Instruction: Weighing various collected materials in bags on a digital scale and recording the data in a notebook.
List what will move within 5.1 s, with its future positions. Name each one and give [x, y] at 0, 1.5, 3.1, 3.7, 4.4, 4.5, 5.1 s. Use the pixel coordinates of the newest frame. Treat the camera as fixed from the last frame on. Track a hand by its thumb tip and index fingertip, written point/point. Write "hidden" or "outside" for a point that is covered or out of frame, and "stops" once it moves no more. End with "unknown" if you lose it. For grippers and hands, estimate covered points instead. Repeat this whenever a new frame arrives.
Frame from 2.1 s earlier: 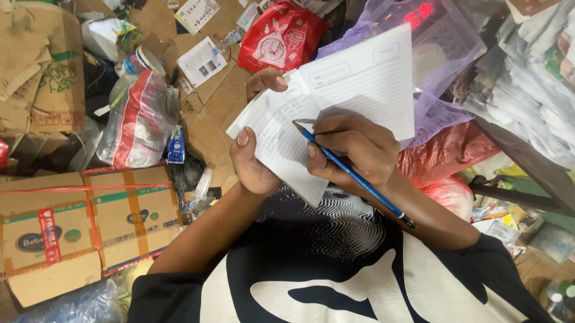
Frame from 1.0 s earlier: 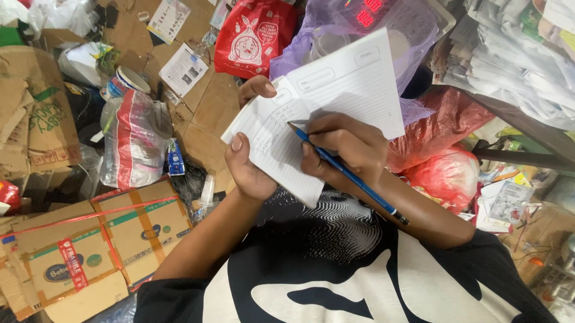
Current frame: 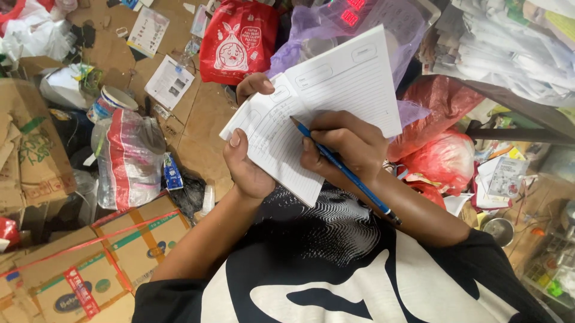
green-covered lined notebook: [308, 111] [234, 119] hidden hidden hidden hidden hidden
blue pencil: [345, 170] [235, 120] hidden hidden hidden hidden hidden
purple bag of stacked plastic cups: [346, 27] [346, 27] [346, 27] [361, 119] [297, 254] [293, 278] outside
left hand: [238, 133]/[265, 91] [180, 102]/[217, 76] [326, 152]/[329, 121] [306, 133]/[286, 105] [265, 243]/[273, 243] [266, 272]/[276, 265] outside
right hand: [305, 139]/[320, 138] [264, 147]/[301, 147] [550, 35]/[540, 44] [355, 184]/[368, 115] [352, 191]/[345, 181] [352, 198]/[347, 193] [311, 267]/[304, 263]

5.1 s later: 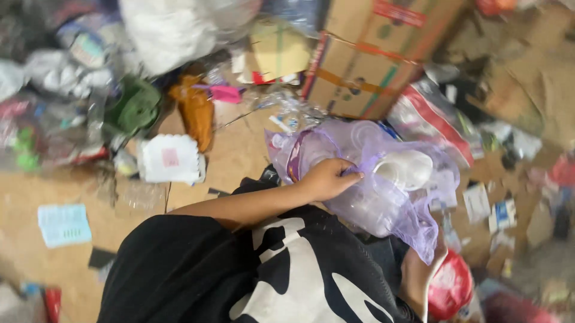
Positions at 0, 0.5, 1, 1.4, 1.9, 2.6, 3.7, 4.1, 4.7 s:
purple bag of stacked plastic cups: [373, 179] [294, 78] [250, 25] [243, 20] [217, 14] [228, 18] outside outside outside
left hand: [362, 177]/[355, 178] [253, 85]/[255, 89] [187, 58]/[195, 68] [185, 48]/[189, 59] [163, 31]/[169, 43] [180, 19]/[188, 29] outside [196, 85]/[197, 86] [255, 15]/[256, 1]
right hand: [421, 227]/[423, 219] [346, 104]/[346, 93] [303, 41]/[297, 34] [290, 36]/[286, 29] [277, 39]/[271, 31] [280, 24]/[275, 20] [217, 55]/[215, 54] [273, 85]/[271, 82] [335, 182]/[337, 180]

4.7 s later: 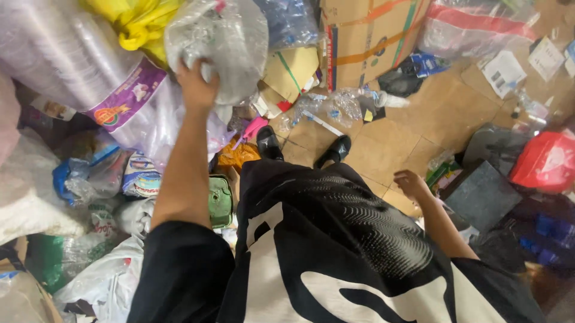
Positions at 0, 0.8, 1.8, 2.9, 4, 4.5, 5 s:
left hand: [216, 74]/[208, 60] [210, 97]/[207, 91] [245, 98]/[239, 92] [214, 153]/[214, 154] [239, 73]/[241, 73] [250, 59]/[247, 62] [272, 13]/[267, 14]
right hand: [394, 177]/[394, 172] [389, 171]/[387, 167] [398, 176]/[397, 172] [384, 182]/[381, 176] [372, 51]/[373, 47] [433, 82]/[432, 83] [444, 71]/[438, 72]

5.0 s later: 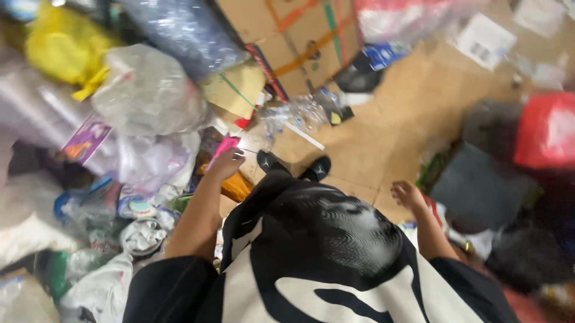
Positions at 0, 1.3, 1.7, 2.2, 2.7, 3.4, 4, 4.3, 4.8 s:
clear bag of bluish plastic bottles: [180, 31] [180, 31] [180, 31] [180, 31] [180, 31] [290, 25] [297, 28] outside [568, 68]
left hand: [243, 159]/[240, 154] [251, 162]/[250, 159] [298, 128]/[298, 126] [327, 157]/[325, 155] [376, 107]/[371, 103] [311, 53]/[300, 30] [321, 39]/[316, 40] [436, 62]/[427, 62] outside
right hand: [393, 187]/[390, 185] [397, 150]/[396, 142] [458, 202]/[459, 197] [468, 208]/[465, 202] [467, 260]/[459, 257] [442, 236]/[439, 225] [419, 236]/[416, 230] [461, 189]/[452, 182] outside

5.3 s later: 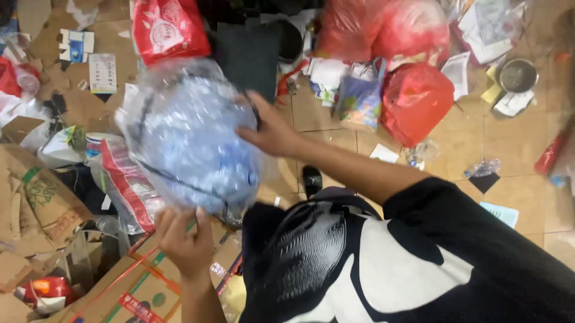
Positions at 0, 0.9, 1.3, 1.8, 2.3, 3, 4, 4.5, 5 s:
clear bag of bluish plastic bottles: [193, 139] [204, 31] [192, 43] outside outside stops
left hand: [199, 208]/[196, 212] [200, 99]/[201, 93] [200, 93]/[199, 111] [194, 78]/[199, 88] [195, 77]/[198, 92] [192, 71]/[193, 78] [210, 67]/[218, 61] [225, 63]/[229, 53] outside/[149, 1]
right hand: [239, 131]/[242, 97] [258, 50]/[264, 29] [241, 63]/[236, 39] outside [264, 28]/outside [267, 37]/[273, 21] unknown

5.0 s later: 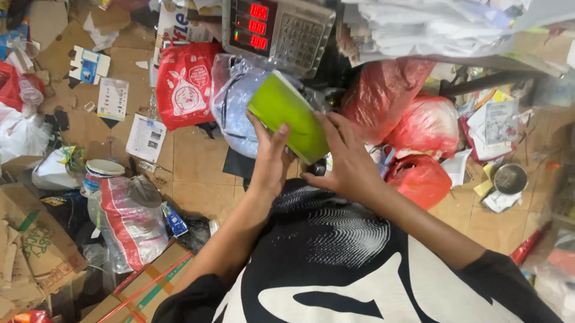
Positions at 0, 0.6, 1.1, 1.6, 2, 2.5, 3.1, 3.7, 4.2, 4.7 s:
green-covered lined notebook: [289, 117] [218, 141] [209, 135] [218, 135] [217, 136] [179, 146] [179, 149] [172, 156] [170, 153] [174, 151]
blue pencil: hidden hidden [186, 140] [209, 129] [212, 178] [206, 207] [225, 198] [207, 205] [207, 197] [207, 197]
left hand: [285, 127]/[256, 113] [203, 163]/[232, 140] [192, 168]/[220, 146] [210, 180]/[237, 159] [188, 179]/[229, 152] [119, 178]/[145, 122] [115, 176]/[151, 126] [109, 175]/[139, 131] [109, 171]/[138, 128] [112, 169]/[143, 128]
right hand: [307, 175]/[322, 114] [268, 169]/[265, 137] [215, 206]/[202, 180] [228, 168]/[221, 137] [187, 166]/[192, 157] [187, 216]/[173, 195] [183, 194]/[181, 185] [165, 191]/[170, 184] [166, 186]/[172, 180] [165, 185]/[172, 179]

